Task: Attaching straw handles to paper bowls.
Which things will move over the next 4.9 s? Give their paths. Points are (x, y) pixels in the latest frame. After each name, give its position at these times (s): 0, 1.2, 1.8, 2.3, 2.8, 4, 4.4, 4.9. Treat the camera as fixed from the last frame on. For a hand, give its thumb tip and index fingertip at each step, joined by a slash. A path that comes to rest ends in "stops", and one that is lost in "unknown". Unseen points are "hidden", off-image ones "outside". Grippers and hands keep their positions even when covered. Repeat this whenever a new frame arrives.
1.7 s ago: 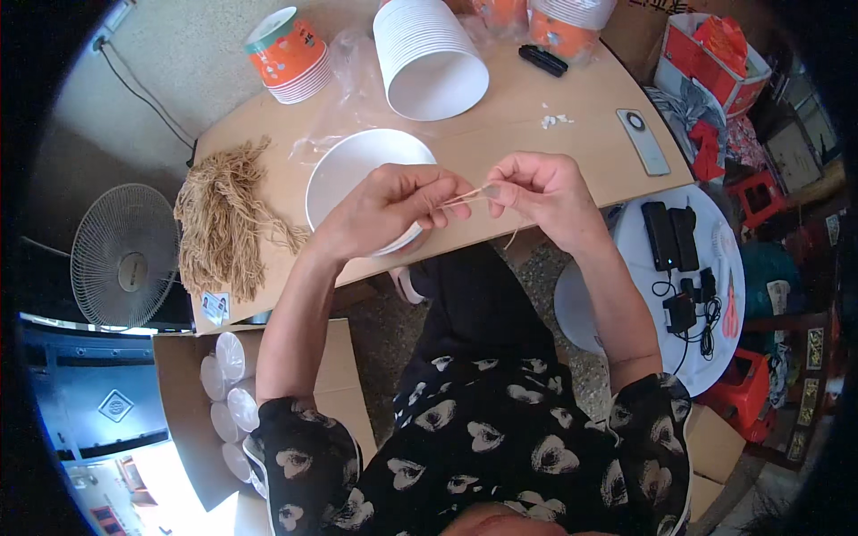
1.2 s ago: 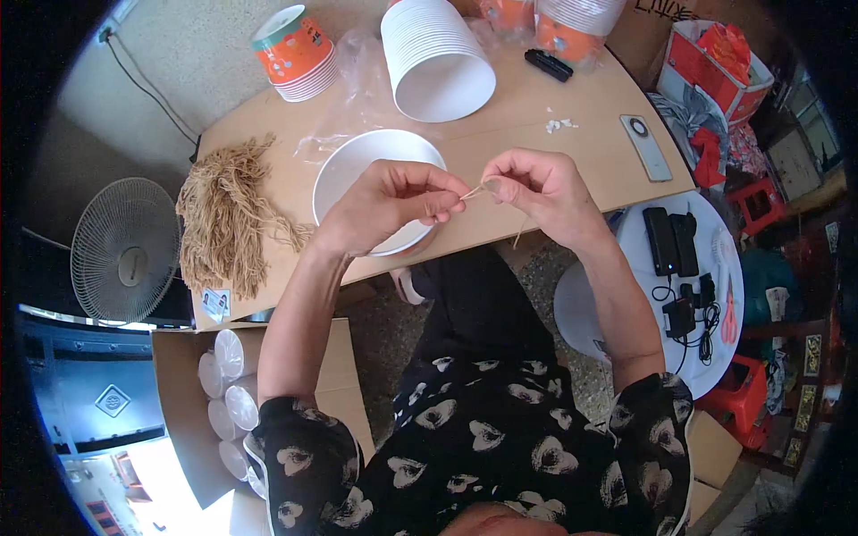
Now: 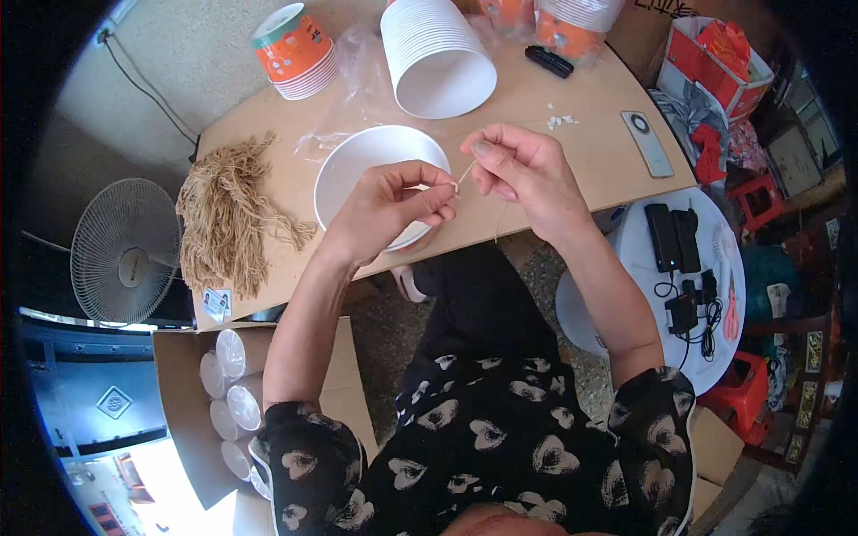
thin straw string: (464, 177) (448, 198) stops
left hand: (448, 191)/(452, 191) (437, 181)/(445, 184) (443, 180)/(443, 180) (444, 187)/(449, 183) (446, 191)/(448, 184) (441, 205)/(439, 199) stops
right hand: (478, 145)/(463, 149) (459, 197)/(465, 191) (459, 191)/(465, 183) (461, 200)/(463, 193) (464, 199)/(467, 191) (460, 205)/(461, 203) (460, 200)/(459, 204) (457, 195)/(449, 196)

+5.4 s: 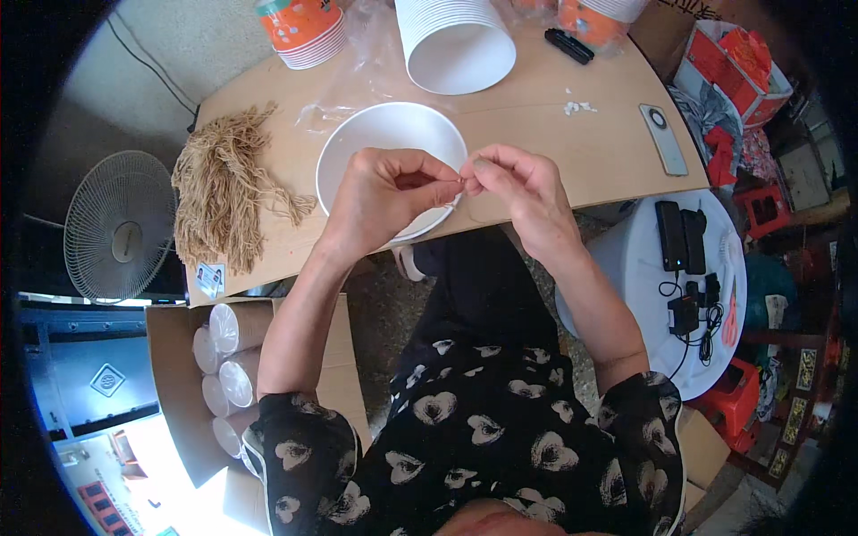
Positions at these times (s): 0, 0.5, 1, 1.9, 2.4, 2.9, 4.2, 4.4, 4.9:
thin straw string: (464, 180) (460, 175) (458, 178) (462, 189) (465, 197) (463, 191) (472, 177) (490, 197) (522, 210)
left hand: (451, 193)/(452, 183) (447, 180)/(451, 177) (450, 184)/(452, 174) (452, 192)/(455, 181) (452, 200)/(453, 189) (451, 197)/(449, 190) (457, 183)/(471, 164) (464, 199)/(473, 186) (444, 216)/(444, 211)
right hand: (477, 167)/(462, 173) (474, 175)/(469, 166) (466, 182)/(463, 174) (472, 182)/(462, 181) (469, 192)/(466, 186) (474, 181)/(466, 180) (487, 195)/(482, 195) (500, 206)/(499, 210) (614, 217)/(608, 222)

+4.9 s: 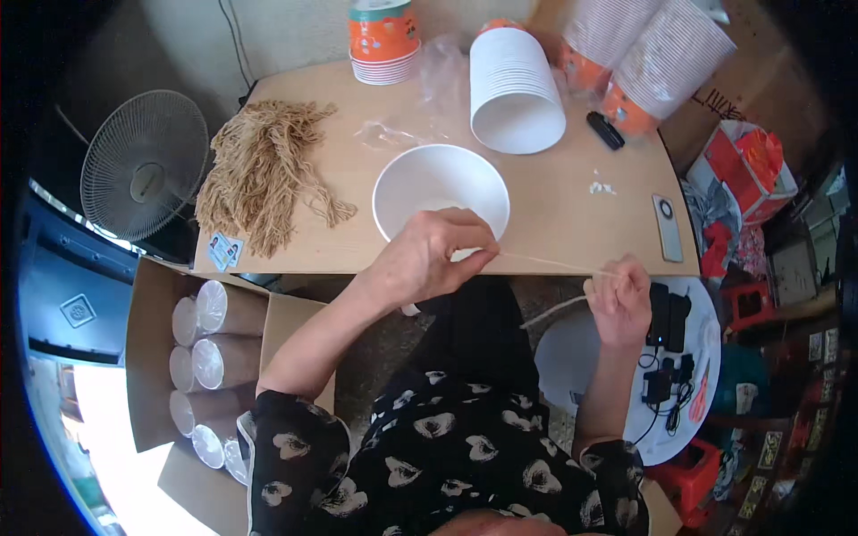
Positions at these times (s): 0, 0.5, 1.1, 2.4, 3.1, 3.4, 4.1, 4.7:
orange paper bowl with white interior: (441, 200) (441, 200) (435, 180) (441, 174) (447, 198) (445, 202) (444, 223) (454, 211)
thin straw string: (552, 264) (501, 266) (484, 263) (428, 266) (372, 233) (433, 231) (450, 240) (436, 219)
left hand: (487, 255)/(489, 251) (394, 210)/(421, 192) (440, 129)/(461, 119) (437, 328)/(437, 319) (325, 233)/(324, 220) (426, 242)/(428, 235) (443, 251)/(444, 245) (434, 229)/(436, 225)
right hand: (623, 282)/(615, 286) (592, 328)/(591, 326) (544, 331)/(541, 327) (470, 313)/(468, 313) (487, 202)/(483, 192) (468, 211)/(466, 198) (486, 219)/(470, 205) (480, 217)/(474, 198)

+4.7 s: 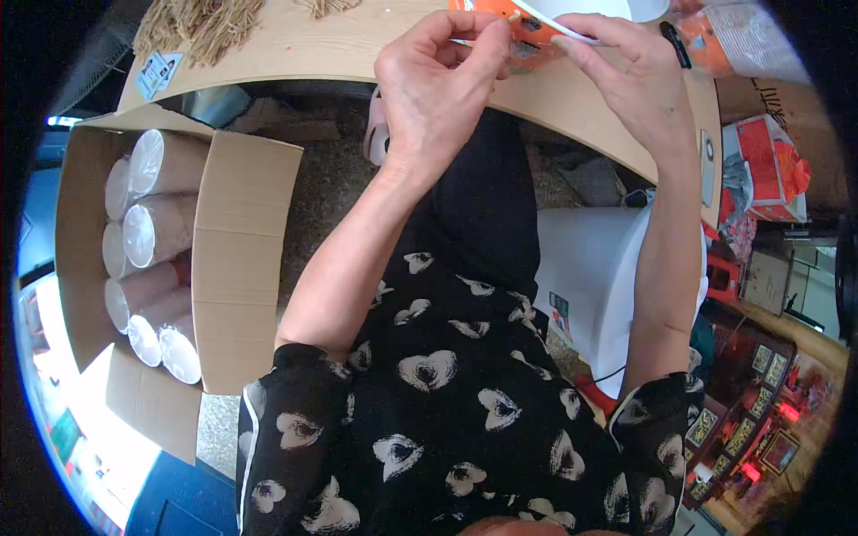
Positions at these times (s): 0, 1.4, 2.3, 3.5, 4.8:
orange paper bowl with white interior: (536, 21) outside outside stops
thin straw string: (512, 19) (495, 22) outside outside outside
left hand: (507, 30)/(504, 29) (463, 36)/(462, 21) outside outside outside
right hand: (568, 46)/(563, 22) (548, 8)/(543, 5) outside outside outside

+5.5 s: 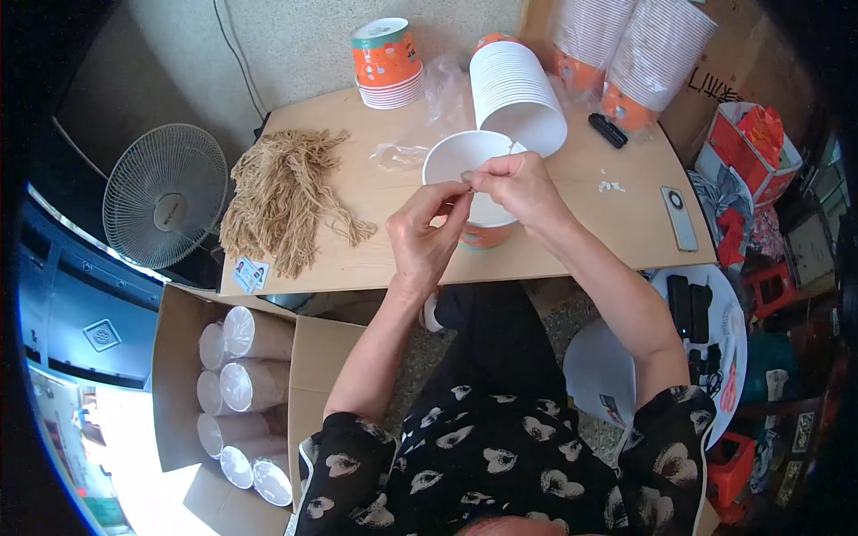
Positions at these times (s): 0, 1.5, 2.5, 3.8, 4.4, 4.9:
right hand: (468, 178)/(467, 186) (474, 212)/(478, 206) (478, 204)/(479, 197) (478, 198)/(477, 197) stops

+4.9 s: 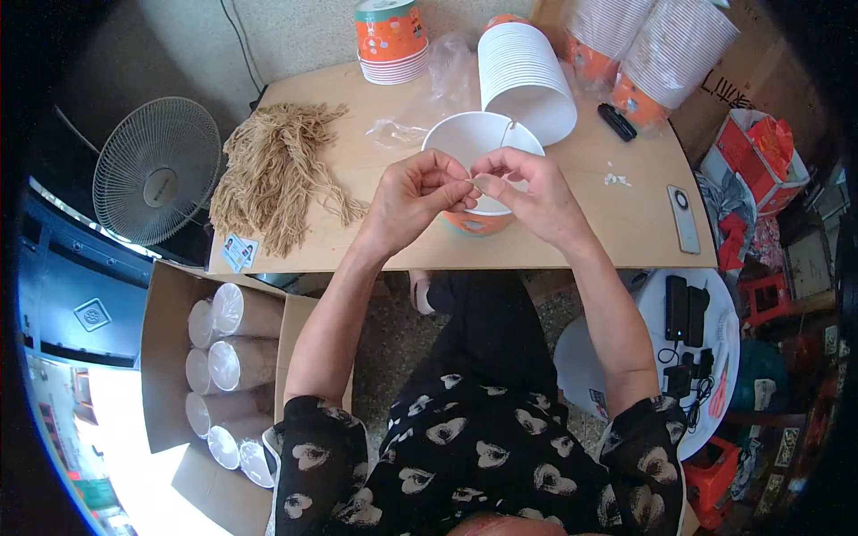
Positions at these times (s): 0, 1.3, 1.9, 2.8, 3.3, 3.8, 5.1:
orange paper bowl with white interior: (483, 167) (483, 167) (476, 157) (383, 14) (394, 23) stops
thin straw string: (472, 181) (488, 177) (502, 161) hidden hidden hidden hidden
orange paper bowl with white interior: (534, 114) (534, 114) (534, 114) (534, 114) (534, 114) (533, 120) (549, 145)
left hand: (466, 184)/(465, 181) (471, 197)/(471, 194) (447, 197)/(449, 185) (355, 44)/(351, 46) (441, 97)/(436, 90) (488, 122)/(481, 119) (501, 122)/(503, 86)
right hand: (485, 177)/(483, 176) (500, 171)/(504, 167) (551, 120)/(544, 130) outside (519, 10)/(520, 6) (572, 121)/(579, 121) (595, 130)/(587, 104)

